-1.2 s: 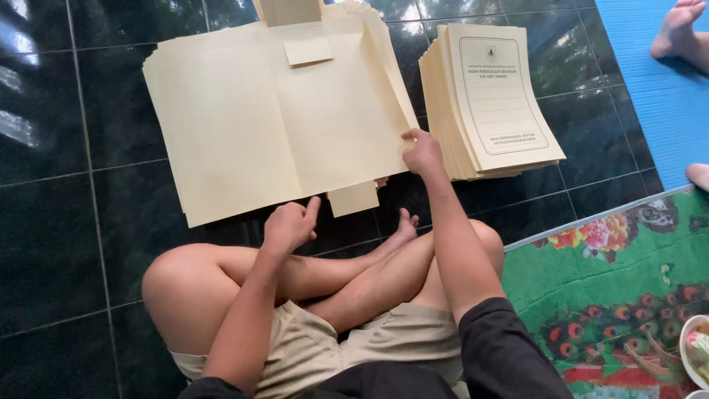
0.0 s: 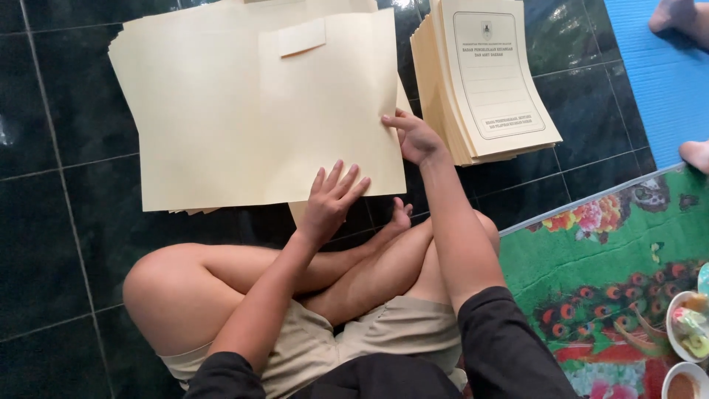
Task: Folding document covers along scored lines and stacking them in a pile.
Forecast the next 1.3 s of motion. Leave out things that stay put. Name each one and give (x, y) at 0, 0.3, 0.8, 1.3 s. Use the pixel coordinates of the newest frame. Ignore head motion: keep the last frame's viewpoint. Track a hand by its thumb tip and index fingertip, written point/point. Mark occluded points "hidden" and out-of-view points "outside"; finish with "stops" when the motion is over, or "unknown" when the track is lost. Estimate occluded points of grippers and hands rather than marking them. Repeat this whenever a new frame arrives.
cream paper document cover: (265, 114) (269, 114) (276, 109) (281, 110)
left hand: (355, 191)/(370, 179) (360, 199)/(376, 188) (355, 194)/(377, 181) (355, 200)/(381, 189)
right hand: (381, 120)/(381, 110) (392, 102)/(395, 91) (387, 106)/(383, 93) (406, 85)/(367, 92)

